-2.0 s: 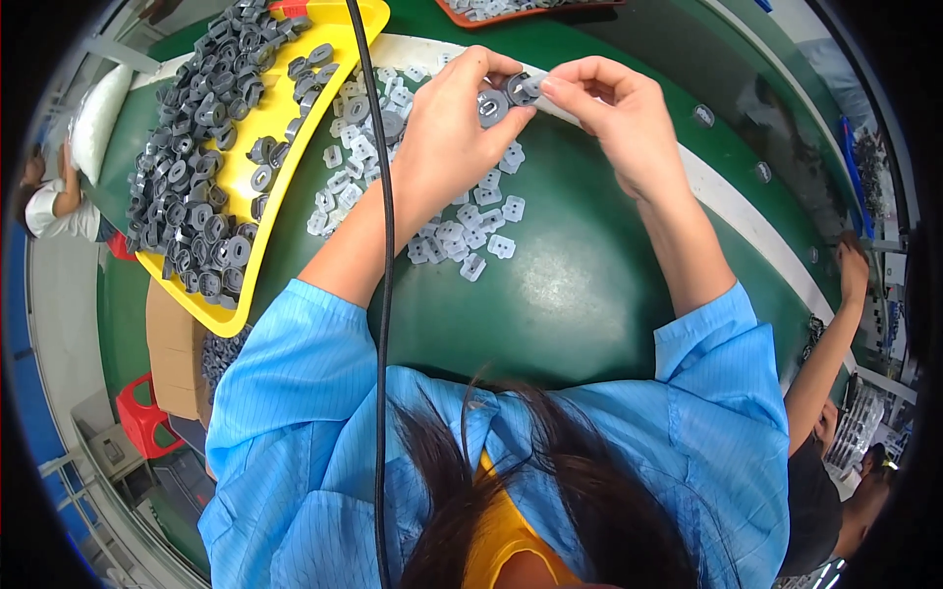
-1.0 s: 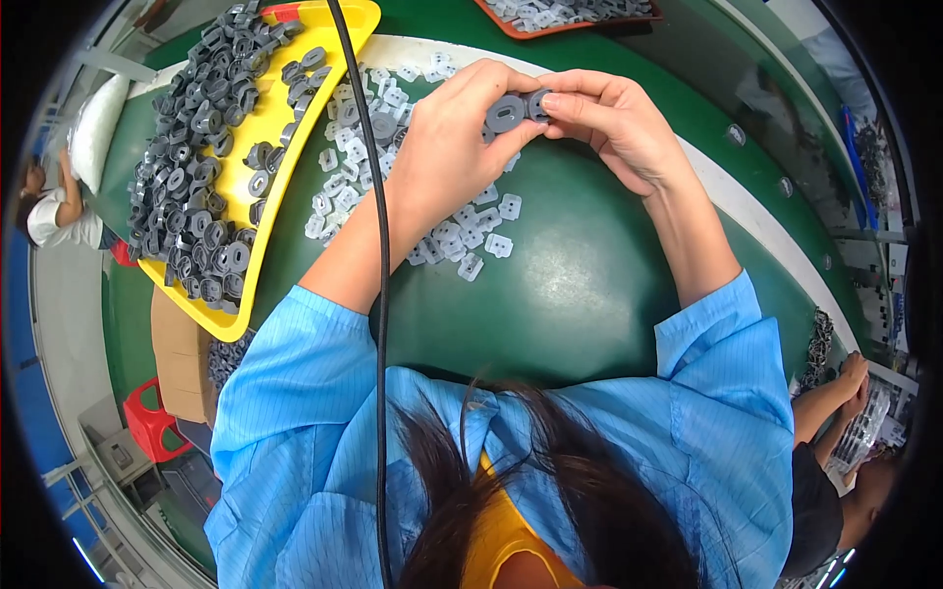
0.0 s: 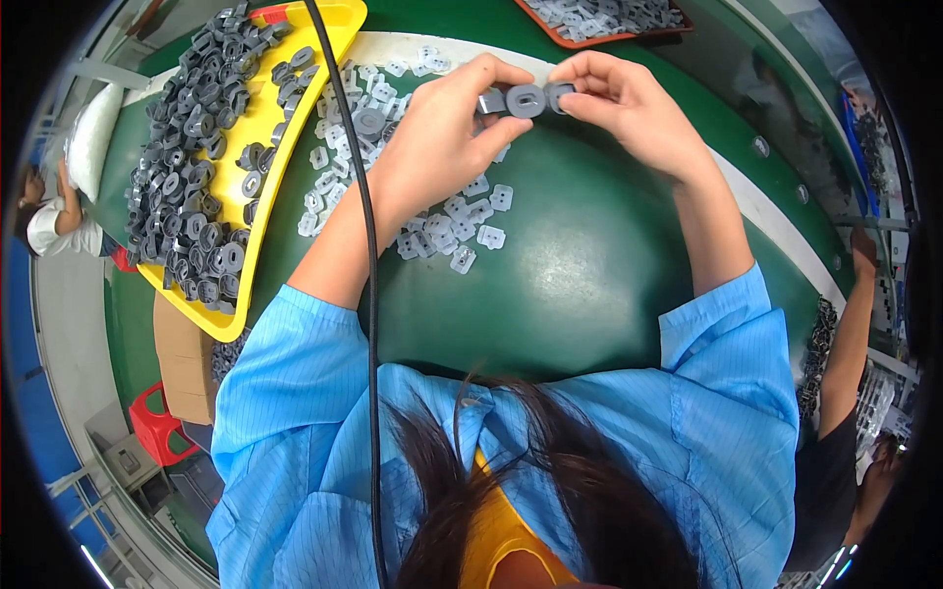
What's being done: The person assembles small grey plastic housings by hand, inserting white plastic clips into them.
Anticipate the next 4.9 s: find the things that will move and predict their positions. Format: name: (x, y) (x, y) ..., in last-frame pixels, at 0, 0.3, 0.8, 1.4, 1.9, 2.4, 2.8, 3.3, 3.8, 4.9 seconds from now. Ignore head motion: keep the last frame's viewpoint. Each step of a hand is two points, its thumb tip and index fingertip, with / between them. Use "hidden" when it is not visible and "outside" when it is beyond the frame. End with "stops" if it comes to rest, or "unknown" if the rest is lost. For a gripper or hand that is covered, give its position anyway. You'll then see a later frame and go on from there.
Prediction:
orange plastic tray: (604, 16) (604, 16) (616, 3) (636, 32) (229, 280) hidden hidden hidden hidden hidden
grey plastic housing: (558, 99) (669, 90) (693, 103) hidden hidden hidden hidden hidden hidden hidden
left hand: (534, 124)/(527, 84) (515, 96)/(505, 71) (360, 15)/(370, 35) (424, 131)/(405, 119) (344, 57)/(349, 70) (352, 50)/(361, 56) (364, 27)/(372, 41) (338, 25)/(359, 27) (308, 16)/(327, 17) outside/(324, 0)
right hand: (558, 102)/(550, 90) (666, 83)/(667, 73) (674, 26)/(675, 41) (704, 55)/(697, 39) (630, 90)/(604, 33) (634, 194)/(532, 116) unknown

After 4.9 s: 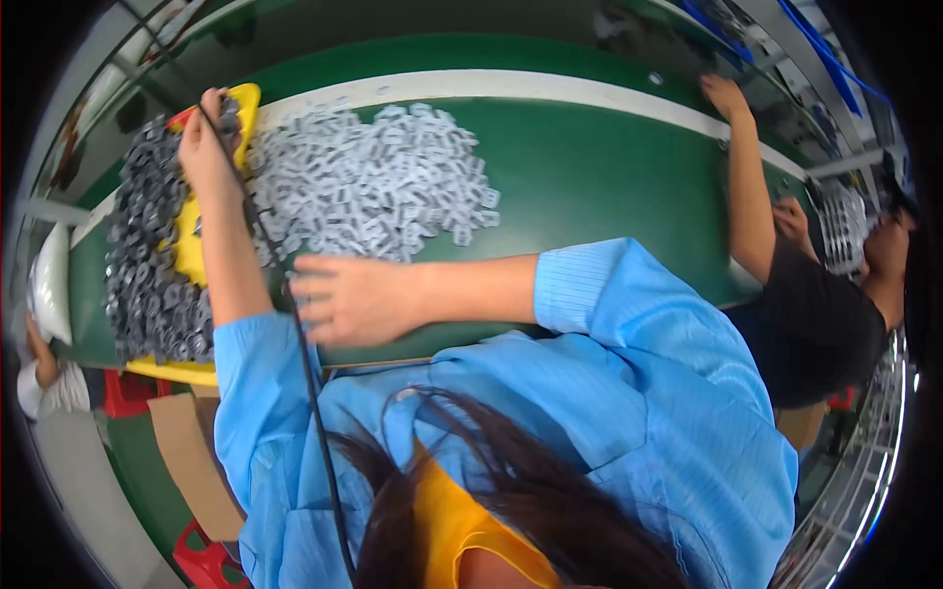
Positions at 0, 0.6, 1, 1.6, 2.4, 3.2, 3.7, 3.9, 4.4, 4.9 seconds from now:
grey plastic housing: hidden (250, 76) (273, 58) (261, 66) (282, 48) (300, 62) (364, 36) (449, 25) stops
grey plastic housing: hidden hidden hidden hidden hidden hidden (336, 116) (299, 98) (303, 95) (308, 93)
grey plastic housing: hidden hidden hidden hidden hidden hidden (314, 125) (283, 120) (285, 119) (295, 111)
white plastic clip: hidden (380, 99) (380, 99) (312, 78) (303, 82) hidden hidden hidden hidden hidden
left hand: (208, 96)/(223, 95) (257, 95)/(268, 96) (286, 106)/(281, 93) (303, 103)/(282, 91) (309, 98)/(294, 79) (321, 103)/(311, 82) (342, 126)/(322, 109) (316, 110)/(292, 107) (312, 107)/(286, 92) (314, 102)/(293, 88)
right hand: (342, 343)/(319, 342) (386, 79)/(381, 77) (390, 71)/(384, 72) (322, 74)/(323, 76) (309, 77)/(314, 71) (322, 90)/(321, 88) (364, 59)/(353, 52) (352, 100)/(337, 98) (340, 87)/(343, 89) (312, 89)/(314, 92)

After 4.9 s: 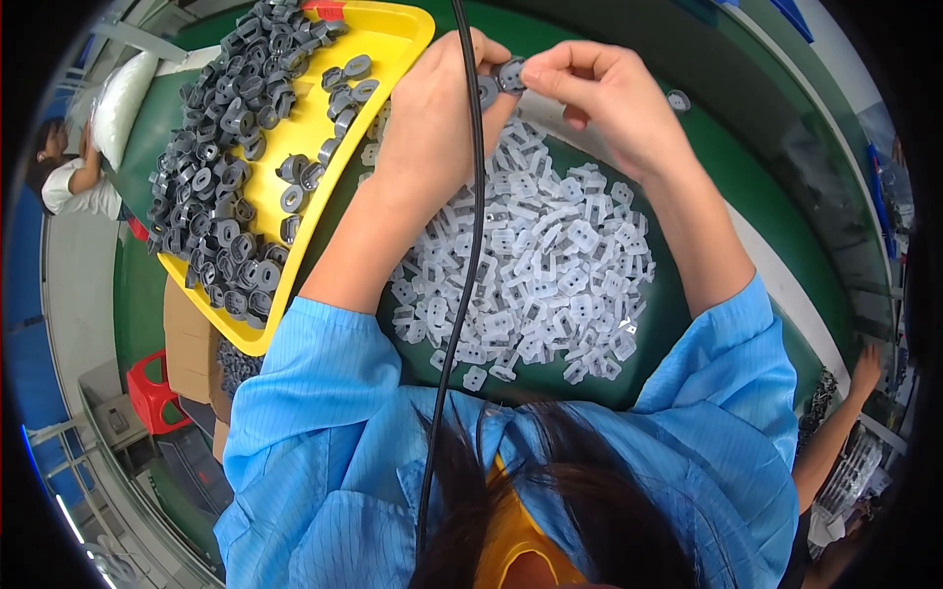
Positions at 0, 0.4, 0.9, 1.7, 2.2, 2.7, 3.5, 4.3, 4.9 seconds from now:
grey plastic housing: (513, 75) (531, 89) (544, 65) hidden hidden (836, 263) stops
grey plastic housing: (485, 91) (495, 96) (485, 47) (500, 82) (516, 80) (520, 85) (577, 68) (699, 119) (804, 198)
grey plastic housing: hidden hidden (443, 68) (475, 93) (473, 97) (488, 108) (483, 92) (506, 86) (537, 85)
white plastic clip: hidden hidden hidden (542, 84) (525, 61) (521, 81) (573, 66) hidden hidden
left hand: (515, 93)/(498, 60) (528, 105)/(513, 67) (499, 70)/(487, 35) (513, 99)/(504, 64) (523, 101)/(508, 56) (522, 103)/(517, 59) (508, 101)/(501, 58) (511, 105)/(518, 63) (526, 103)/(516, 61)
right hand: (523, 79)/(522, 80) (531, 88)/(522, 79) (552, 71)/(545, 59) (551, 85)/(536, 74) (540, 65)/(537, 57) (534, 89)/(542, 83) (580, 75)/(580, 66) (549, 93)/(546, 96) (533, 79)/(541, 72)

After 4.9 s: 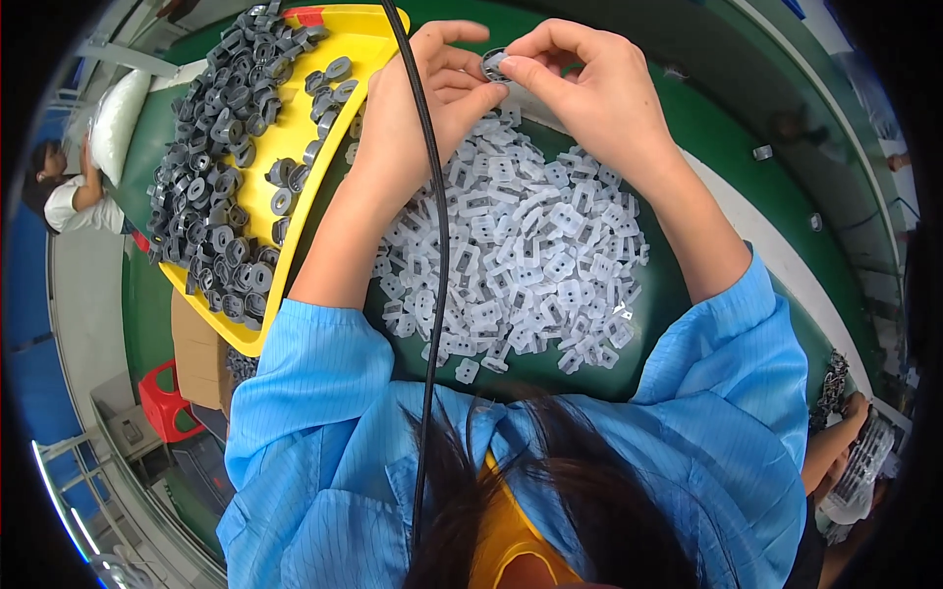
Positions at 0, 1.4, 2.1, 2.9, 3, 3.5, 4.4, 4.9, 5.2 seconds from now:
grey plastic housing: (498, 65) (554, 51) (681, 78) stops
grey plastic housing: hidden hidden (433, 31) (484, 61) (480, 59) (493, 79) (772, 156) stops
grey plastic housing: hidden hidden (411, 70) (457, 88) (454, 88) (466, 94) (418, 52) (454, 57) (464, 58)
left hand: (503, 88)/(491, 48) (400, 66)/(404, 28) (407, 25)/(426, 27) (467, 41)/(473, 53) (466, 44)/(465, 51) (483, 48)/(471, 58) (448, 59)/(435, 38) (432, 36)/(461, 38) (447, 40)/(470, 34)
right hand: (506, 63)/(516, 56) (563, 52)/(563, 50) (490, 78)/(494, 72) (483, 60)/(480, 60) (482, 56)/(475, 56) (494, 81)/(486, 73) (504, 72)/(503, 64) (503, 64)/(506, 67) (500, 46)/(491, 46)

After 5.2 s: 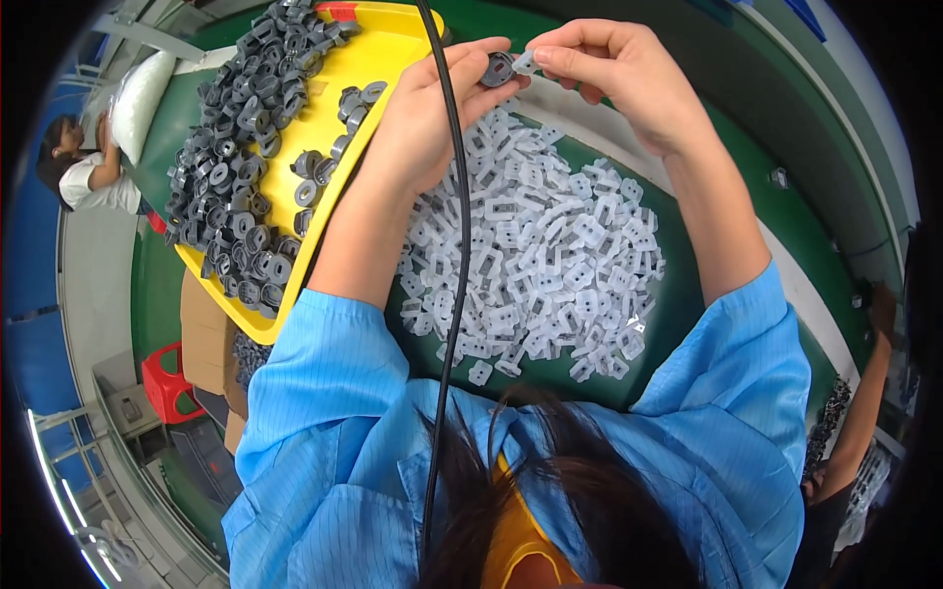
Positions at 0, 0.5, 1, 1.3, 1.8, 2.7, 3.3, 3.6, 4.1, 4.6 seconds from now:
grey plastic housing: (498, 69) (498, 55) (517, 66) (534, 79) (552, 85) (508, 10) (469, 78) (493, 68) (559, 51) (559, 51)
white plastic clip: (526, 62) (511, 59) (505, 69) hidden hidden hidden (494, 80) (514, 70) hidden hidden
white plastic clip: hidden hidden hidden hidden hidden (563, 111) (542, 95) (549, 105) (544, 121) (538, 110)
left hand: (482, 50)/(504, 45) (530, 88)/(513, 43) (513, 87)/(513, 40) (534, 98)/(551, 55) (563, 125)/(571, 80) (484, 21)/(487, 0) (507, 101)/(491, 59) (521, 84)/(514, 48) (477, 42)/(488, 10) (374, 95)/(375, 68)
right hand: (534, 60)/(525, 59) (523, 51)/(523, 47) (516, 65)/(528, 50) (528, 72)/(522, 64) (568, 98)/(550, 87) (568, 117)/(557, 104) (558, 105)/(566, 103) (561, 93)/(559, 96) (550, 117)/(556, 119) (545, 104)/(551, 107)

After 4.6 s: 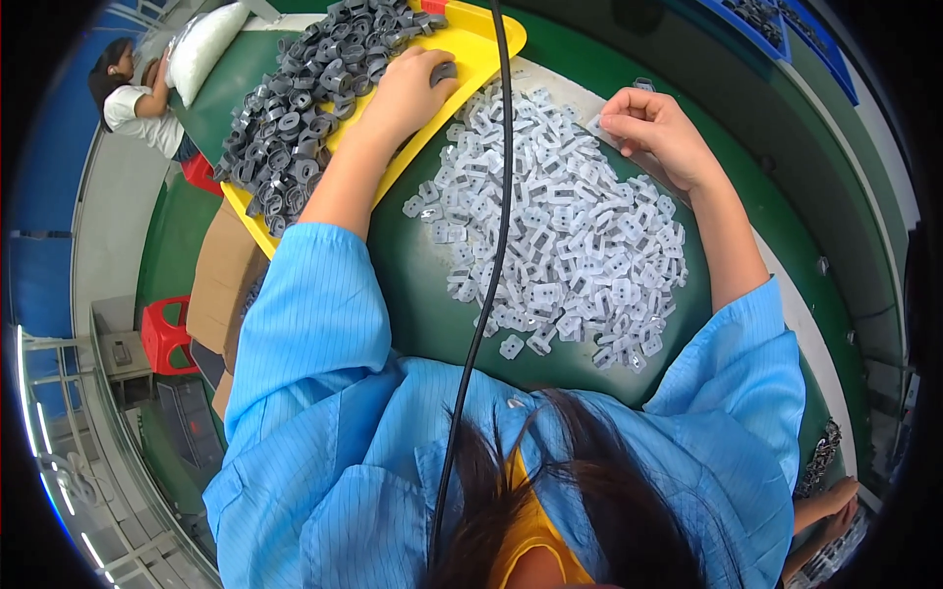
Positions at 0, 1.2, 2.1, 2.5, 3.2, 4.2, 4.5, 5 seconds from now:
grey plastic housing: (442, 74) (625, 101) (681, 91) (763, 167) stops
grey plastic housing: hidden (586, 106) (547, 54) (565, 66) (593, 85) (698, 103) stops
grey plastic housing: hidden (540, 86) (513, 74) (533, 85) (554, 104) (509, 61) (551, 76) (552, 76)
white plastic clip: (595, 125) (607, 102) hidden hidden hidden hidden hidden hidden
left hand: (449, 86)/(453, 62) (582, 84)/(582, 92) (522, 44)/(538, 44) (538, 49)/(559, 58) (574, 67)/(579, 84) (502, 31)/(516, 46) (549, 70)/(559, 61) (552, 75)/(555, 60)
right hand: (603, 121)/(607, 125) (608, 105)/(599, 99) (654, 83)/(651, 69) (593, 103)/(592, 97) (591, 93)/(587, 79) (569, 112)/(548, 99) (601, 130)/(581, 110) (596, 121)/(604, 113)

